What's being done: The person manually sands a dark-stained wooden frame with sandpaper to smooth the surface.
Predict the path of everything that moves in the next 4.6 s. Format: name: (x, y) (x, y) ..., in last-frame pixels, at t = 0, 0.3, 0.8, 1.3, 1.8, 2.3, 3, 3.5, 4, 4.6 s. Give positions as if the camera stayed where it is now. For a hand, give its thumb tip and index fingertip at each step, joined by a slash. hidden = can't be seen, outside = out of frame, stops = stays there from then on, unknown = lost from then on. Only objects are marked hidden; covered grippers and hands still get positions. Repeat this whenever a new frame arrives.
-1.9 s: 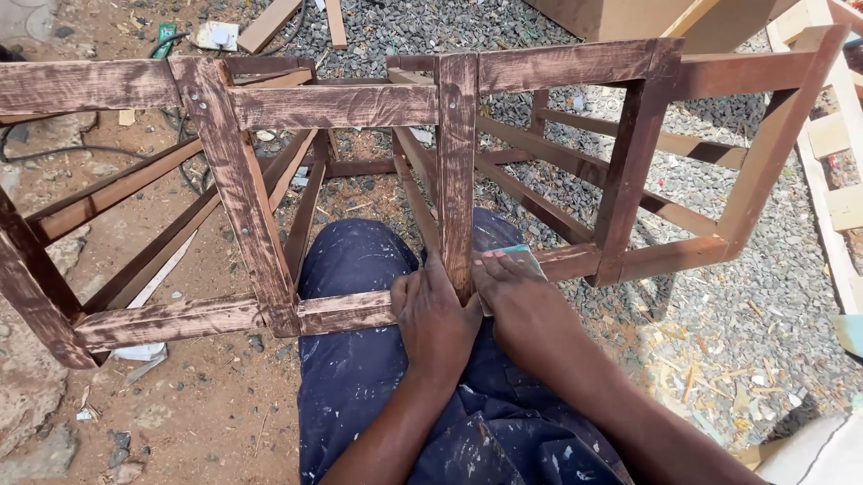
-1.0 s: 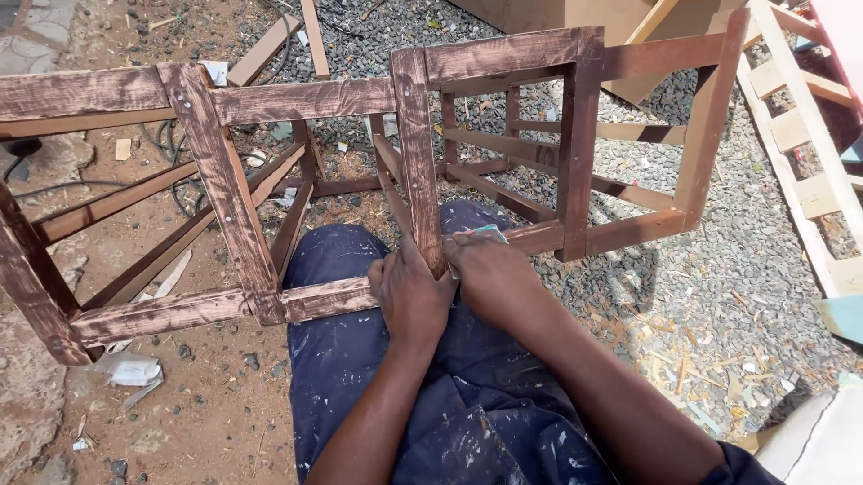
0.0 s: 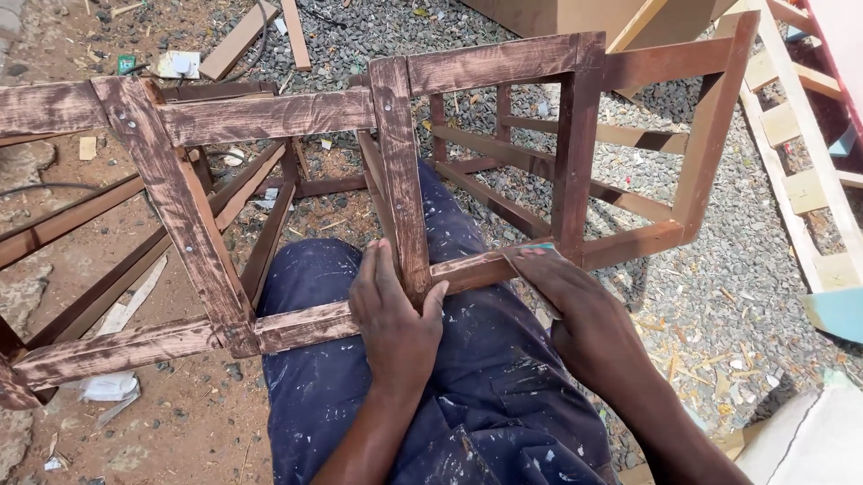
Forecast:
folded sandpaper with teal backing: (533, 256) (599, 291) (531, 254) (474, 276) (501, 258) (501, 247) (474, 246) (461, 243) (459, 267) (451, 248)
left hand: (447, 283)/(387, 242) (510, 275)/(517, 239) (487, 295)/(490, 270) (421, 249)/(402, 234) (410, 246)/(394, 237) (476, 283)/(379, 223) (482, 288)/(386, 220) (457, 284)/(388, 220) (457, 275)/(385, 225) (462, 286)/(386, 220)
right hand: (565, 312)/(515, 257) (603, 331)/(596, 268) (566, 297)/(522, 235) (491, 327)/(472, 267) (509, 297)/(498, 243) (516, 258)/(504, 260) (487, 260)/(466, 245) (452, 272)/(444, 261) (458, 287)/(443, 268) (456, 260)/(450, 255)

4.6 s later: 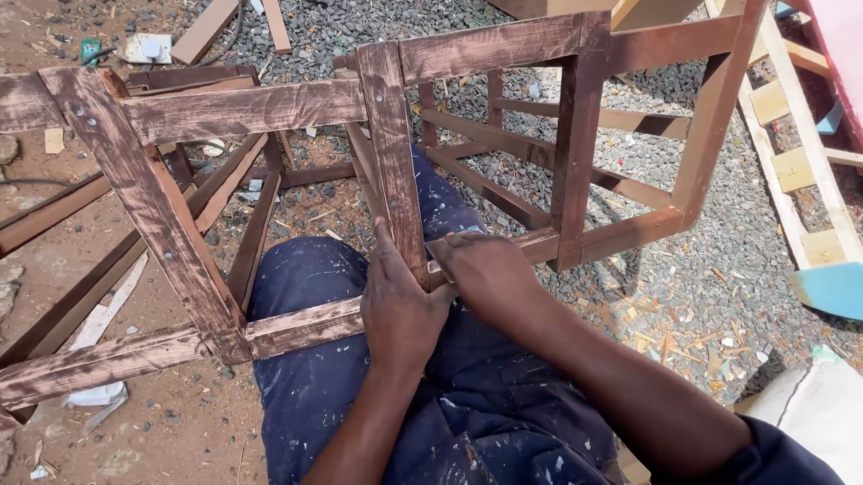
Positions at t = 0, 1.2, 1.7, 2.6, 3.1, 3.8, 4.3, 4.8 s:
folded sandpaper with teal backing: (445, 247) hidden (466, 240) (499, 282) (559, 294) (557, 262) (553, 250) (543, 231)
dark-stained wooden frame: (395, 168) (387, 174) (390, 174) (392, 178) (401, 178) (388, 190) (383, 185) (381, 175)
left hand: (458, 285)/(376, 219) (463, 288)/(375, 225) (465, 295)/(371, 225) (452, 286)/(382, 242) (536, 330)/(557, 235) (546, 281)/(546, 243) (544, 259)/(542, 240) (562, 233)/(543, 232)
right hand: (451, 259)/(444, 253) (508, 248)/(510, 250) (470, 272)/(446, 244) (548, 343)/(500, 280) (606, 274)/(561, 269) (612, 189)/(589, 173) (606, 187)/(579, 178) (604, 190)/(576, 182)

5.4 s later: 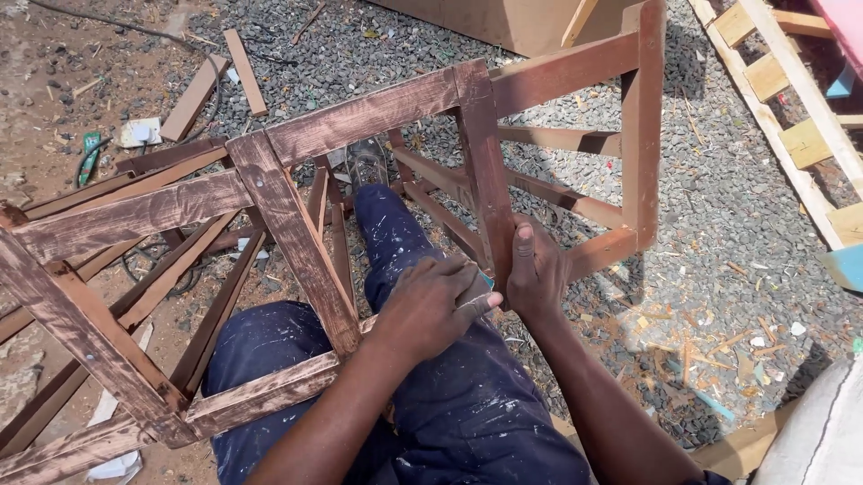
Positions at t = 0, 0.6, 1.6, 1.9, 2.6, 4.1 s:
folded sandpaper with teal backing: (476, 287) (481, 280) (483, 300) (484, 295) (479, 296) (447, 322)
left hand: (493, 302)/(471, 270) (491, 285)/(478, 266) (472, 319)/(481, 279) (459, 301)/(482, 276) (452, 286)/(479, 278) (443, 339)/(440, 297)
right hand: (533, 223)/(503, 214) (521, 227)/(500, 217) (516, 227)/(496, 222) (513, 228)/(496, 223) (516, 229)/(497, 224) (512, 235)/(495, 225)

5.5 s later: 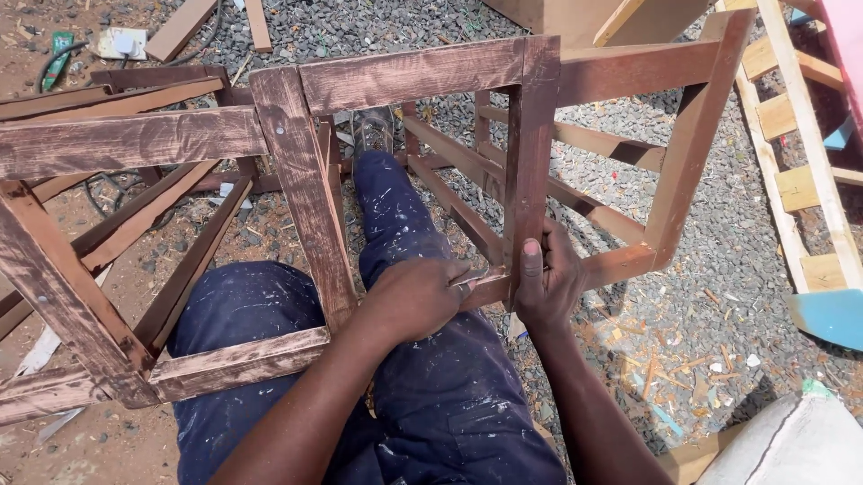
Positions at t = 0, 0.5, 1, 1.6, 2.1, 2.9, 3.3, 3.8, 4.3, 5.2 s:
folded sandpaper with teal backing: (468, 278) (499, 280) (484, 284) (444, 316) (542, 322) (453, 295) (454, 281) (450, 266) (446, 288) (516, 294)
dark-stained wooden frame: (309, 209) (307, 212) (312, 211) (326, 211) (348, 207) (358, 194) (365, 192) (368, 191) (359, 193) (341, 196)
left hand: (458, 287)/(461, 277) (494, 291)/(493, 258) (468, 307)/(470, 254) (457, 345)/(475, 364) (489, 330)/(475, 269) (396, 310)/(302, 263) (402, 309)/(332, 264) (406, 311)/(332, 264) (325, 330)/(308, 335) (481, 288)/(434, 298)
right hand: (533, 240)/(525, 218) (537, 234)/(525, 216) (539, 237)/(529, 220) (458, 443)/(456, 338) (533, 343)/(528, 296) (482, 318)/(447, 267) (464, 286)/(457, 264) (467, 277)/(465, 289) (461, 311)/(422, 266) (522, 322)/(501, 269)

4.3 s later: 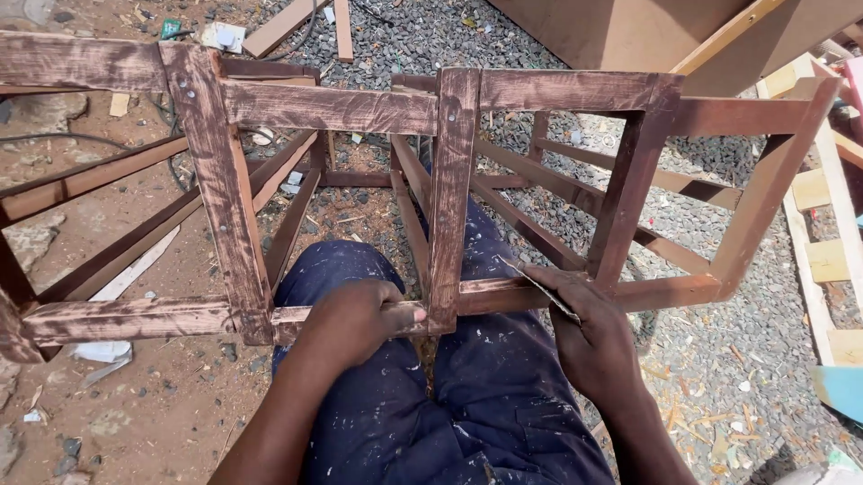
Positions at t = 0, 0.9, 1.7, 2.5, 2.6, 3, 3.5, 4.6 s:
folded sandpaper with teal backing: (542, 288) (602, 302) (475, 282) (474, 322) (466, 273) (480, 332) (467, 271) (481, 322)
dark-stained wooden frame: (450, 202) (432, 203) (439, 202) (434, 205) (431, 206) (424, 208) (414, 209) (417, 209)
left hand: (413, 317)/(391, 321) (548, 300)/(502, 305) (477, 325)/(407, 268) (484, 317)/(409, 277) (482, 317)/(407, 277) (479, 319)/(407, 277) (479, 319)/(406, 285) (481, 321)/(408, 286)
right hand: (551, 311)/(525, 267) (604, 327)/(591, 278) (461, 265)/(478, 268) (450, 268)/(485, 289) (461, 246)/(489, 276) (449, 278)/(479, 303) (469, 246)/(496, 276) (458, 265)/(453, 279)

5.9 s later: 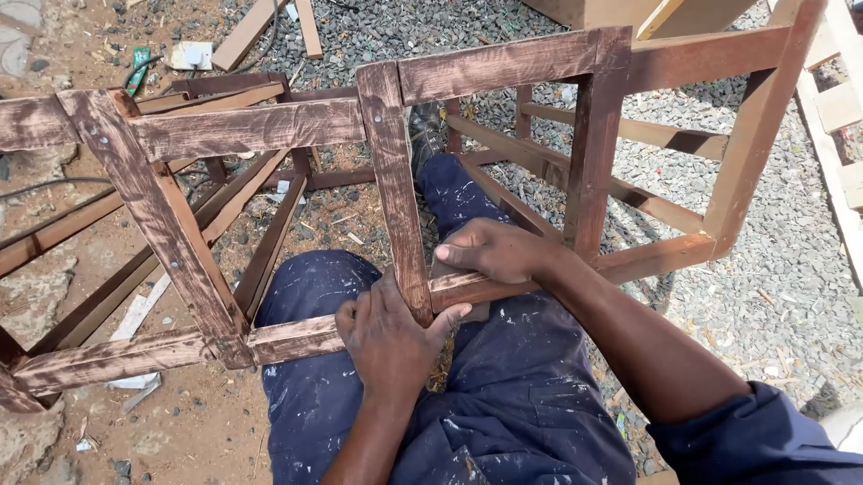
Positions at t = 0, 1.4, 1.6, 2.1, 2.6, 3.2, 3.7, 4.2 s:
folded sandpaper with teal backing: (458, 290) (475, 310) (454, 256) (474, 312) stops
dark-stained wooden frame: (396, 193) (418, 178) (415, 178) (411, 179) (405, 183) (401, 186) stops
left hand: (470, 309)/(392, 280) (472, 303)/(400, 261) (474, 304)/(398, 261) (470, 302)/(397, 255) (470, 305)/(396, 261) stops
right hand: (441, 252)/(482, 264) (454, 259)/(470, 277) (454, 245)/(466, 270) (446, 259)/(475, 283) stops

